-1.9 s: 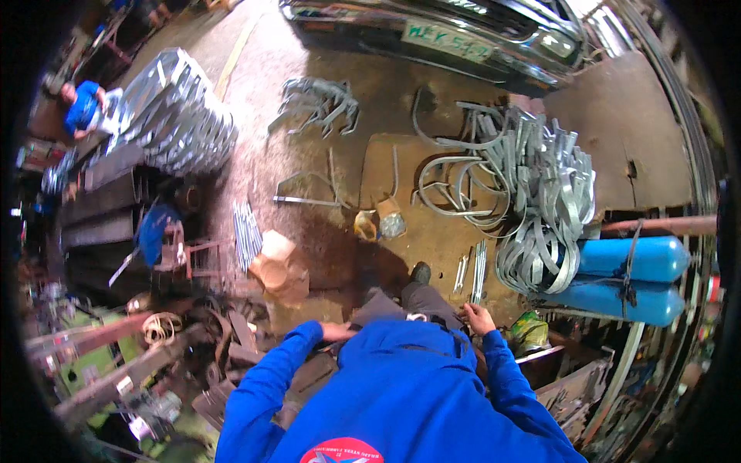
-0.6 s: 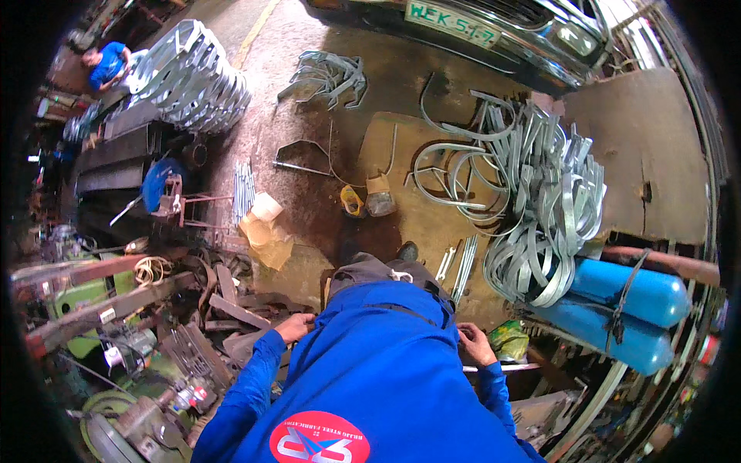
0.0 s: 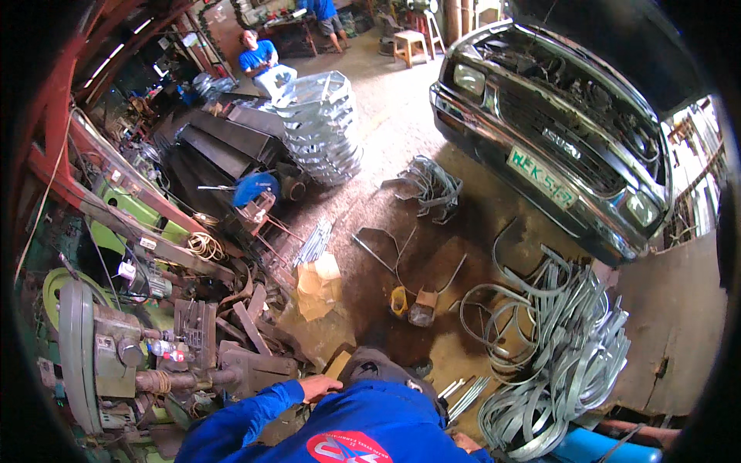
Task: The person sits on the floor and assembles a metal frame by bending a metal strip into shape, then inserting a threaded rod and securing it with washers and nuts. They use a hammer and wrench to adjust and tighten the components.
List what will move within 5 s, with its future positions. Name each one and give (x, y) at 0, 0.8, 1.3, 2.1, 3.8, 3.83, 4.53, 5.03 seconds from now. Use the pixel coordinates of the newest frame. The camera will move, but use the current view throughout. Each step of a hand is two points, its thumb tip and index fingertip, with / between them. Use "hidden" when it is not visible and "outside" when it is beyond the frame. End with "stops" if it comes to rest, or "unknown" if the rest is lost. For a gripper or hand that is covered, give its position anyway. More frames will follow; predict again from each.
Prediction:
left hand: (339, 388)/(341, 394) (296, 432)/(299, 429) (278, 428)/(278, 424) (288, 367)/(304, 354) (420, 348)/(417, 348) (420, 350)/(418, 349) (408, 363)/(413, 358) (420, 350)/(425, 346)
right hand: (448, 445)/(444, 440) outside/(421, 462) outside outside (431, 325)/(436, 321) (431, 324)/(436, 320) (380, 316)/(381, 317) (333, 324)/(333, 325)

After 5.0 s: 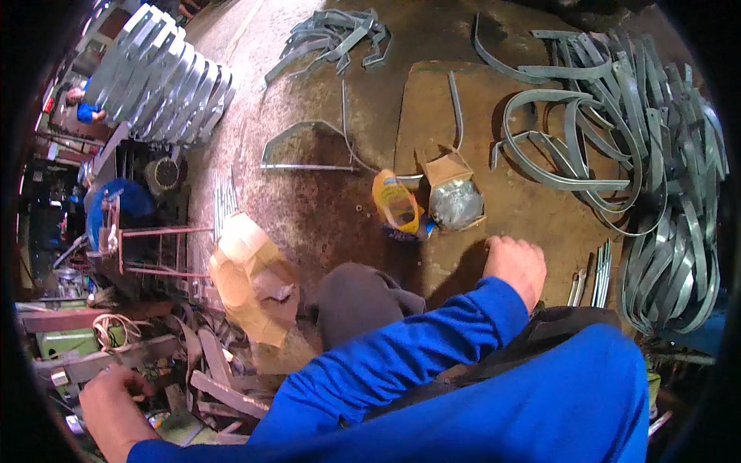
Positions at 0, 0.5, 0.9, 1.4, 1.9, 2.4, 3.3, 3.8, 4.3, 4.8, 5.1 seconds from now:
yellow plastic pouch: (399, 207) (399, 207) (399, 207) (399, 207) (399, 207) (399, 207) (401, 217) (455, 197) (550, 193) (562, 195) (562, 195)
small cardboard box of washers: (454, 196) (454, 196) (454, 196) (454, 196) (454, 196) (454, 196) (454, 196) (454, 196) (454, 196) (462, 198) (471, 194)
left hand: (523, 272)/(523, 255) (510, 268)/(508, 257) (522, 284)/(519, 280) (517, 343)/(514, 313) (490, 376)/(494, 341) (506, 344)/(510, 314) (495, 357)/(500, 326) (502, 375)/(515, 343) (504, 372)/(516, 341) (525, 349)/(520, 313) (517, 344)/(507, 310)
right hand: (263, 368)/(268, 368) (198, 444)/(204, 446) (246, 343)/(258, 332) (531, 195)/(540, 191) (474, 221)/(471, 194) (457, 239)/(449, 202) (408, 257)/(423, 240) (496, 210)/(504, 195) (563, 196)/(569, 197) (483, 196)/(494, 186) (502, 199)/(501, 199)

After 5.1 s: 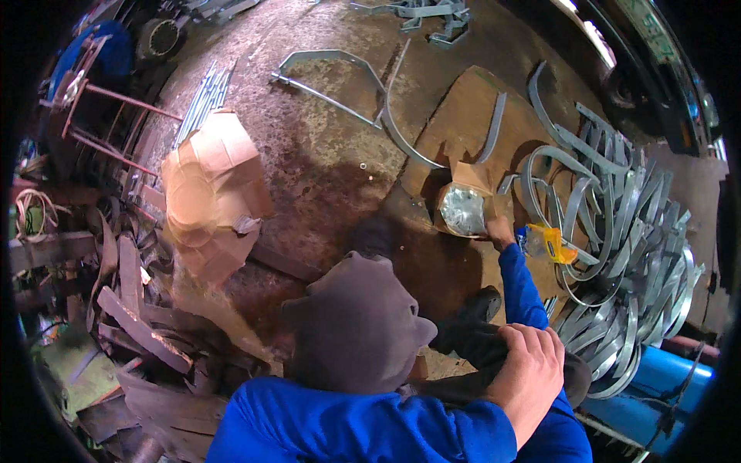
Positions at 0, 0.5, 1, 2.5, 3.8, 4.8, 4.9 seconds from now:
small cardboard box of washers: (465, 205) (451, 210) (440, 210) (306, 213) (350, 227) stops
U-shaped metal strip: (433, 166) (433, 166) (433, 166) (435, 169) (467, 157) (486, 192) (494, 205)
left hand: (543, 357)/(540, 327) (426, 156)/(427, 150) (417, 200)/(411, 198) (308, 243)/(279, 220) (442, 303)/(435, 262) (428, 324)/(428, 295) (419, 292)/(413, 278)
right hand: (488, 222)/(486, 222) (462, 239)/(461, 232) (451, 237)/(455, 238) (441, 170)/(446, 164) (498, 176)/(496, 174) (482, 263)/(498, 267) (480, 282)/(494, 289)

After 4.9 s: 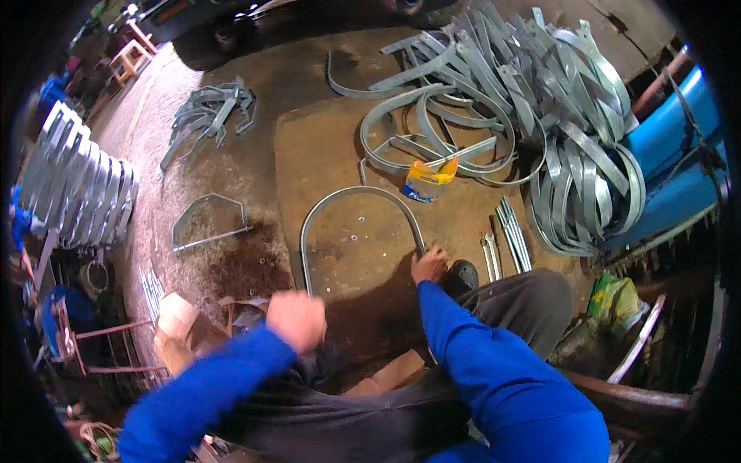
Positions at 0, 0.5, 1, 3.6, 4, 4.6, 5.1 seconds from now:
U-shaped metal strip: (360, 189) (338, 186) (323, 158) (318, 149) stops
angular metal bracket: (207, 196) (207, 196) (207, 196) (207, 196) (207, 196) (182, 199) (181, 200)
threaded metal rod: (213, 238) (213, 238) (213, 238) (213, 238) (213, 238) (197, 245) (203, 243)
left hand: (310, 320)/(300, 314) (295, 303)/(291, 304) (292, 274)/(290, 278) unknown
right hand: (407, 251)/(425, 244) (411, 268)/(418, 281) (403, 229)/(413, 239) (575, 198)/(572, 189) (574, 94)/(565, 83) (398, 255)/(395, 231) (386, 237)/(385, 210)

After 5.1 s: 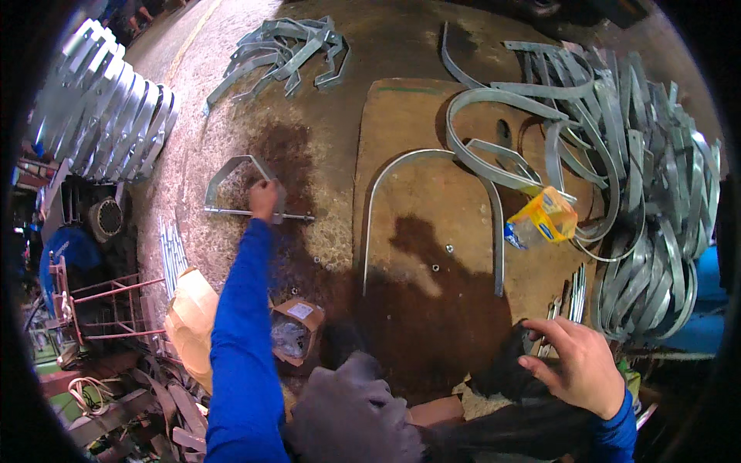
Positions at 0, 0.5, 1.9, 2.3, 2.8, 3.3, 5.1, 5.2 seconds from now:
angular metal bracket: (243, 160) (210, 244) (420, 329) (409, 327) (408, 327) (412, 324) (423, 331) (423, 328)
left hand: (268, 178)/(266, 181) (149, 198)/(167, 178) (461, 414)/(462, 395) (456, 445)/(459, 429) (481, 435)/(484, 419) (476, 436)/(479, 420) (350, 296)/(346, 291) (352, 293)/(348, 289)
right hand: (530, 359)/(538, 326) (537, 334)/(531, 303) (421, 338)/(418, 326) (474, 298)/(500, 293) (473, 300)/(498, 281) (484, 292)/(495, 275) (483, 286)/(493, 277) (484, 281)/(490, 276)

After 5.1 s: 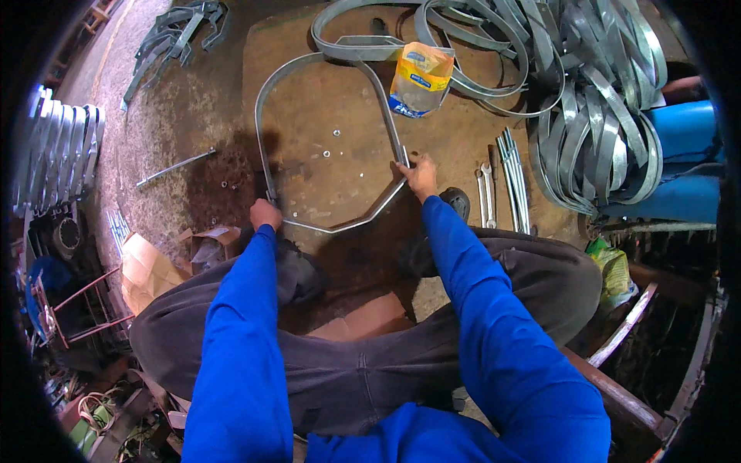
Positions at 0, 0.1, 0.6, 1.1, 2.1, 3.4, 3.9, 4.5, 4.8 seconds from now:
U-shaped metal strip: (320, 57) (321, 54) (322, 53) (326, 54) (335, 53) (328, 51) (278, 67) (270, 76) (276, 65)
angular metal bracket: (348, 226) (347, 222) (346, 223) (339, 224) (333, 225) (346, 218) (373, 212) (381, 236) (365, 245)
left hand: (269, 208)/(266, 207) (270, 205)/(267, 204) (271, 204)/(265, 203) (267, 198)/(259, 179) (260, 203)/(254, 176) (279, 193)/(271, 176) (283, 181)/(282, 182) (289, 194)/(291, 194) (278, 190)/(272, 199)
right hand: (397, 165)/(407, 155) (396, 160)/(404, 155) (397, 161)/(407, 158) (393, 162)/(401, 160) (397, 154)/(397, 157) (398, 164)/(407, 149) (408, 156)/(415, 139) (411, 158)/(423, 156) (395, 160)/(409, 161)

